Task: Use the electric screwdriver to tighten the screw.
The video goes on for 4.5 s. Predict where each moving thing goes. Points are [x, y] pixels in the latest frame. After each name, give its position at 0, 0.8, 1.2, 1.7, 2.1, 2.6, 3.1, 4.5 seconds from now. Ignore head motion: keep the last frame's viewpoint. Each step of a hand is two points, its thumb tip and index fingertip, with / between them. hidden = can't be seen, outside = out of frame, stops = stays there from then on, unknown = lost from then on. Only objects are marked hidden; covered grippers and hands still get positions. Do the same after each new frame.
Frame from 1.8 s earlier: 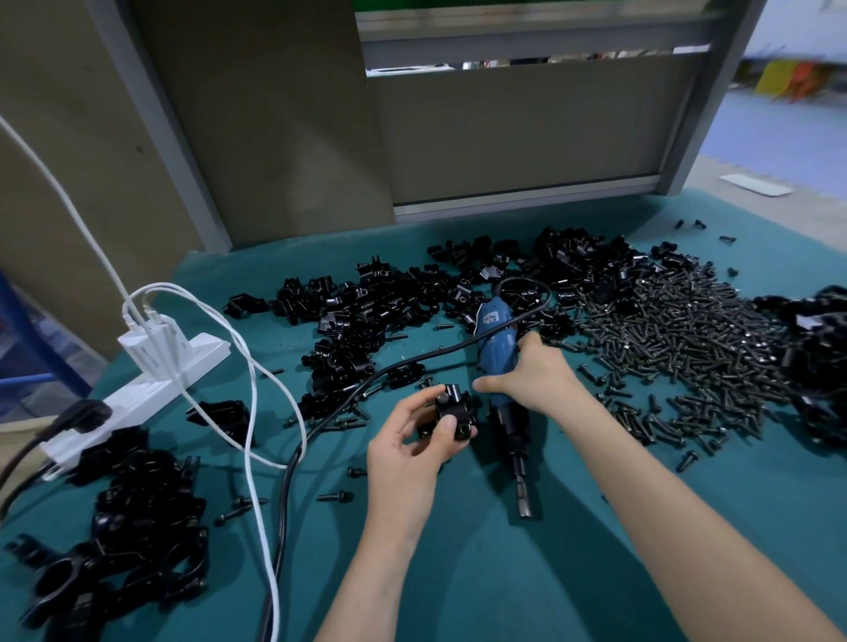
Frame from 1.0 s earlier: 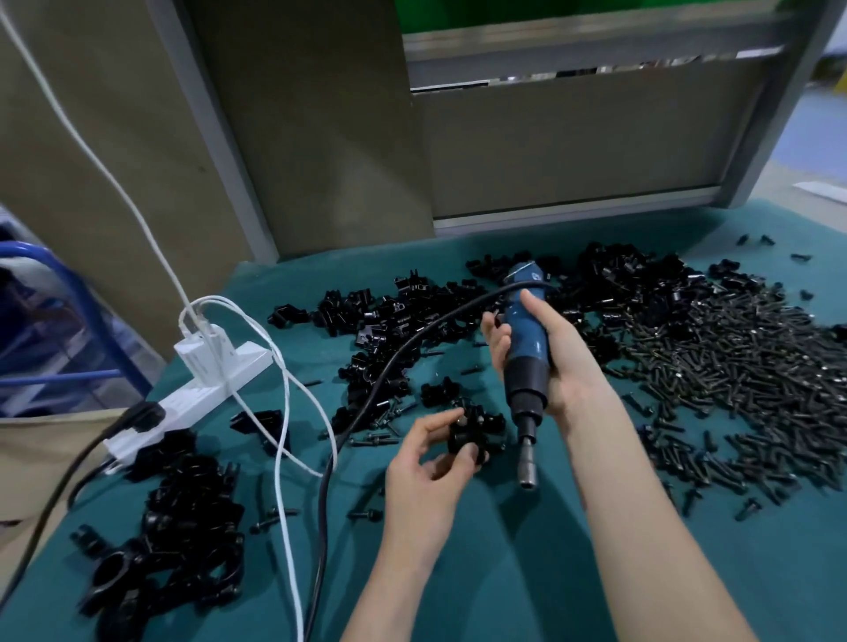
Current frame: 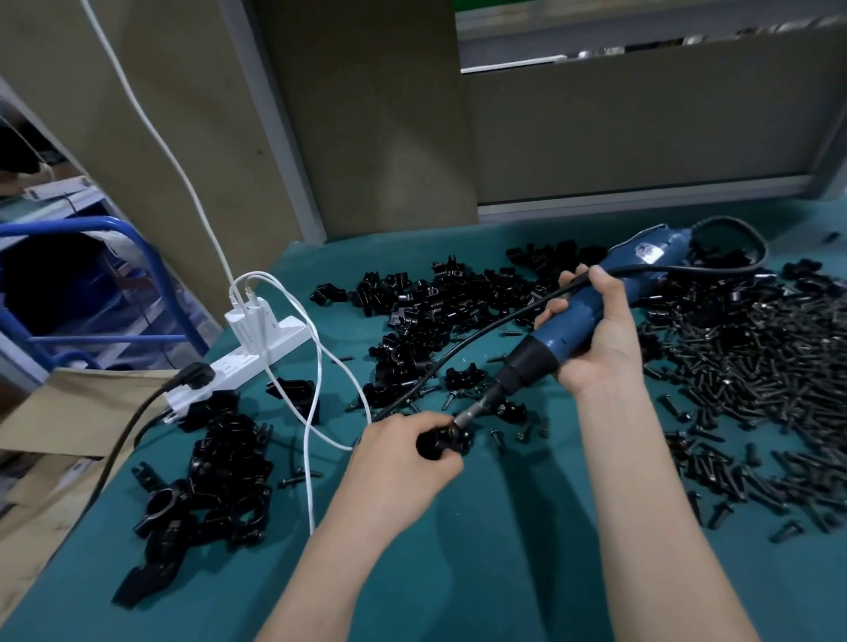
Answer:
blue corded electric screwdriver: [589, 311] [586, 288] [600, 276] [583, 264] [579, 267] [597, 289] [586, 286] [587, 290]
black plastic clamp assembly: [442, 441] [445, 437] [443, 435] [447, 435] [445, 445] [449, 455] [442, 451] [432, 460]
left hand: [450, 450]/[472, 426] [465, 441]/[462, 410] [451, 444]/[465, 407] [460, 441]/[467, 419] [461, 445]/[464, 434] [459, 435]/[464, 441] [450, 436]/[456, 446] [443, 421]/[461, 441]
right hand: [581, 265]/[581, 275] [555, 257]/[568, 249] [565, 249]/[581, 240] [536, 251]/[553, 236] [534, 262]/[549, 244] [561, 271]/[572, 267] [549, 264]/[559, 259] [565, 265]/[559, 247]

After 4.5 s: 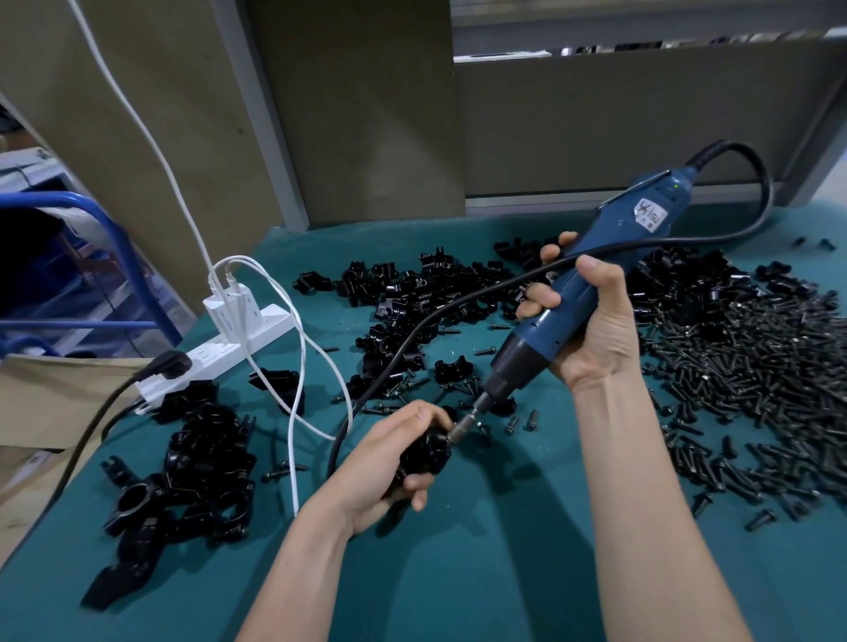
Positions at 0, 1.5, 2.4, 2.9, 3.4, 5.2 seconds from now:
blue corded electric screwdriver: [585, 285] [577, 298] [585, 308] [572, 306] [598, 317] [710, 280]
black plastic clamp assembly: [425, 453] [422, 473] hidden hidden [441, 452] [425, 429]
left hand: [437, 414]/[454, 433] [454, 449]/[456, 460] unknown
right hand: [565, 259]/[559, 240] [565, 268]/[555, 260] [599, 276]/[571, 254] [612, 258]/[546, 271] [635, 263]/[589, 278] outside/[732, 234]

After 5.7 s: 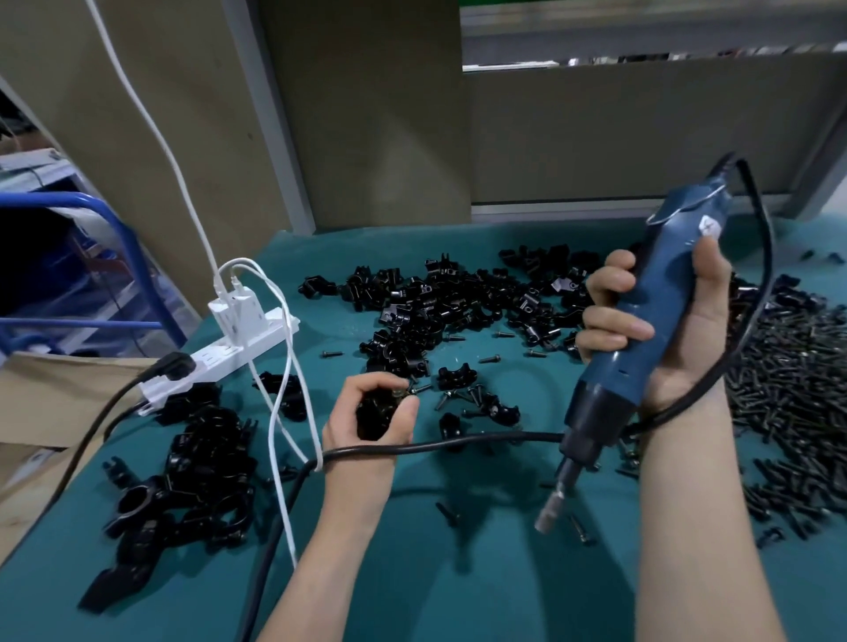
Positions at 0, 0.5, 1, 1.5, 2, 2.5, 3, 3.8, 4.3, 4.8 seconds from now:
blue corded electric screwdriver: [648, 311] [670, 289] [675, 310] [645, 322] [642, 318] [644, 319] [658, 292] [609, 305] [602, 309] [597, 309]
black plastic clamp assembly: [379, 413] [425, 439] [418, 469] [427, 439] [437, 435] [435, 432] [428, 429] [405, 426] stops
left hand: [415, 398]/[405, 388] [449, 442]/[449, 428] [428, 447]/[479, 453] [419, 411]/[459, 411] [447, 437]/[461, 402] [433, 414]/[459, 408] [423, 410]/[440, 431] [393, 406]/[405, 461] [410, 410]/[397, 452] [409, 413]/[401, 456]
right hand: [686, 239]/[614, 264] [751, 222]/[674, 234] [742, 256]/[675, 263] [705, 270]/[645, 276] [705, 266]/[645, 274] [702, 265]/[644, 273] [728, 236]/[668, 246] [654, 263]/[617, 268] [644, 267]/[606, 275] [640, 267]/[604, 274]

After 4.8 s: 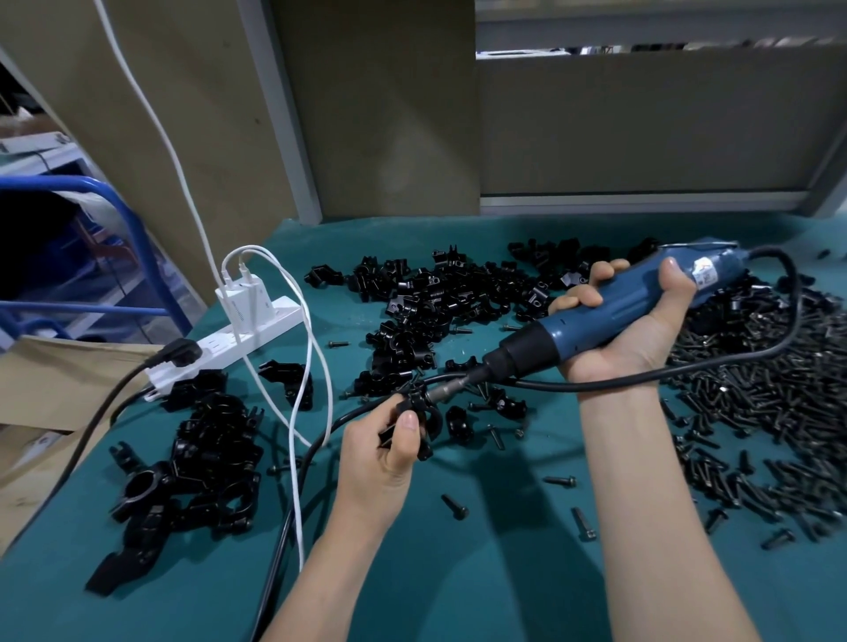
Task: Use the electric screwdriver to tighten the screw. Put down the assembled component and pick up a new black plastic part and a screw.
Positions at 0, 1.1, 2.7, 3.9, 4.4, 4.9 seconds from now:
blue corded electric screwdriver: [609, 304] [619, 299] [647, 291] [599, 377] stops
black plastic clamp assembly: [414, 418] [426, 420] [433, 446] hidden hidden hidden
left hand: [418, 406]/[407, 448] [452, 424]/[452, 388] [446, 411]/[474, 447] unknown
right hand: [657, 262]/[619, 269] [662, 252]/[624, 264] [712, 258]/[638, 246] unknown

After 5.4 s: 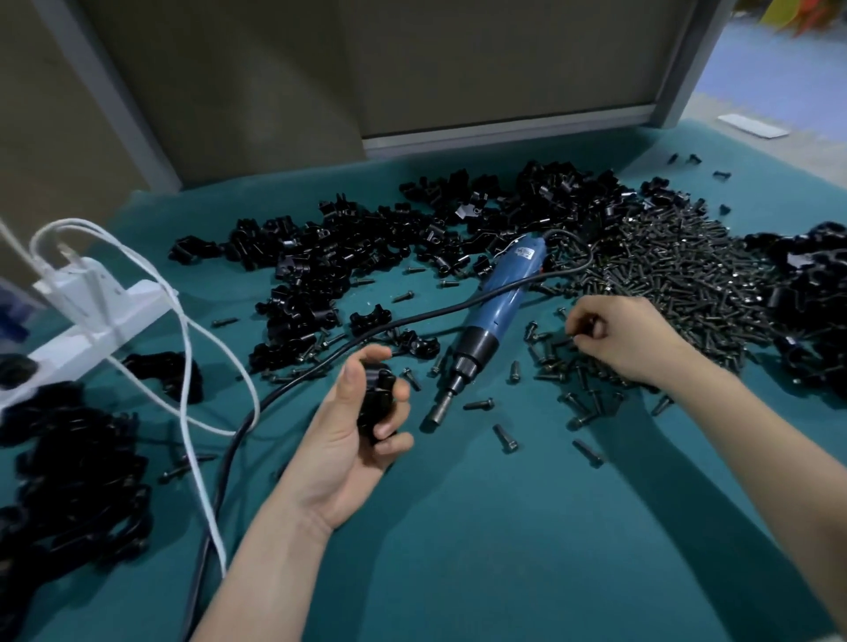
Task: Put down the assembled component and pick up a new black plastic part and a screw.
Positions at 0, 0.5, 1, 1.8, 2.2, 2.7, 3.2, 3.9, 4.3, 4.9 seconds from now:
black plastic clamp assembly: [376, 401] [368, 410] [370, 411] [368, 411] [407, 415] [392, 427] [380, 405] [376, 413] [382, 416] [387, 413]
dark metal screw: hidden hidden [386, 393] [381, 386] [436, 392] [485, 325] hidden hidden hidden hidden
dark metal screw: hidden hidden hidden hidden hidden hidden hidden hidden [433, 370] [391, 391]
left hand: [363, 362]/[393, 353] [372, 359]/[385, 376] [368, 363]/[381, 376] [368, 365]/[399, 376] [411, 372]/[417, 385] [398, 377]/[424, 395] [362, 360]/[411, 342] [359, 359]/[406, 373] [362, 352]/[402, 391] [365, 354]/[408, 375]
right hand: [579, 338]/[570, 336] [580, 334]/[565, 330] [396, 378]/[404, 369] [383, 372]/[384, 363] [431, 372]/[436, 362] [505, 332]/[503, 318] [629, 279]/[613, 282] [610, 297]/[606, 288] [446, 369]/[440, 361] [400, 382]/[389, 380]

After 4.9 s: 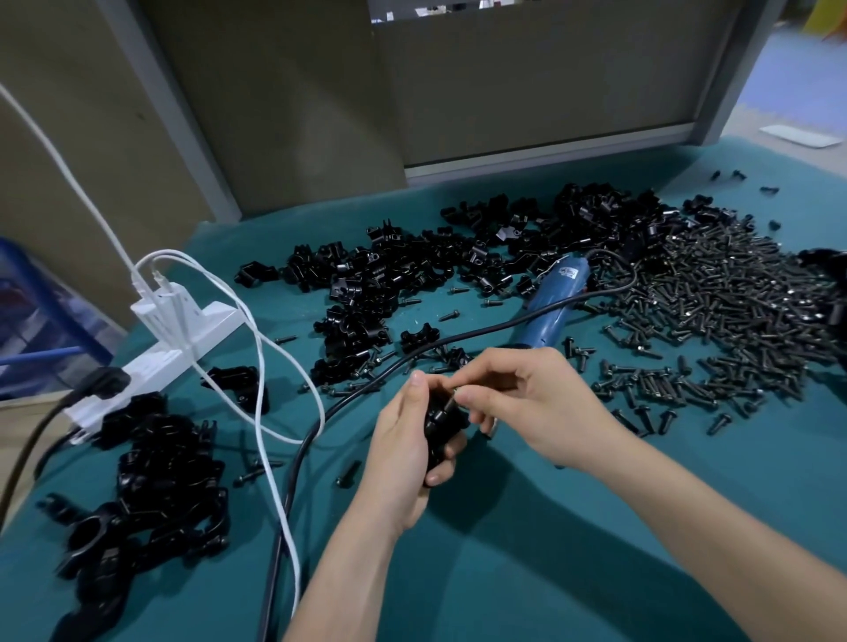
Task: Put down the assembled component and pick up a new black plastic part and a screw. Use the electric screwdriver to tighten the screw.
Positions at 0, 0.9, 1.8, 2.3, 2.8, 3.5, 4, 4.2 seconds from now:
blue corded electric screwdriver: [543, 315] [543, 315] [543, 315] [543, 315] [543, 315] [578, 209] [574, 194] [534, 205]
black plastic clamp assembly: [442, 425] [444, 443] [456, 417] [439, 425] [414, 432] [404, 426] [398, 409] [400, 413]
dark metal screw: [449, 404] [462, 421] [472, 391] [445, 397] [420, 403] [413, 401] stops
left hand: [422, 369]/[460, 390] [436, 395]/[458, 407] [453, 418]/[474, 368] [414, 373]/[455, 388] [389, 371]/[423, 402] [385, 372]/[409, 400] [373, 368]/[403, 390] [375, 367]/[401, 392]
right hand: [455, 396]/[448, 393] [469, 424]/[457, 400] [467, 418]/[462, 364] [448, 425]/[439, 378] [556, 321]/[567, 331] [546, 166]/[536, 168] [616, 116]/[555, 130] [525, 144]/[517, 159]

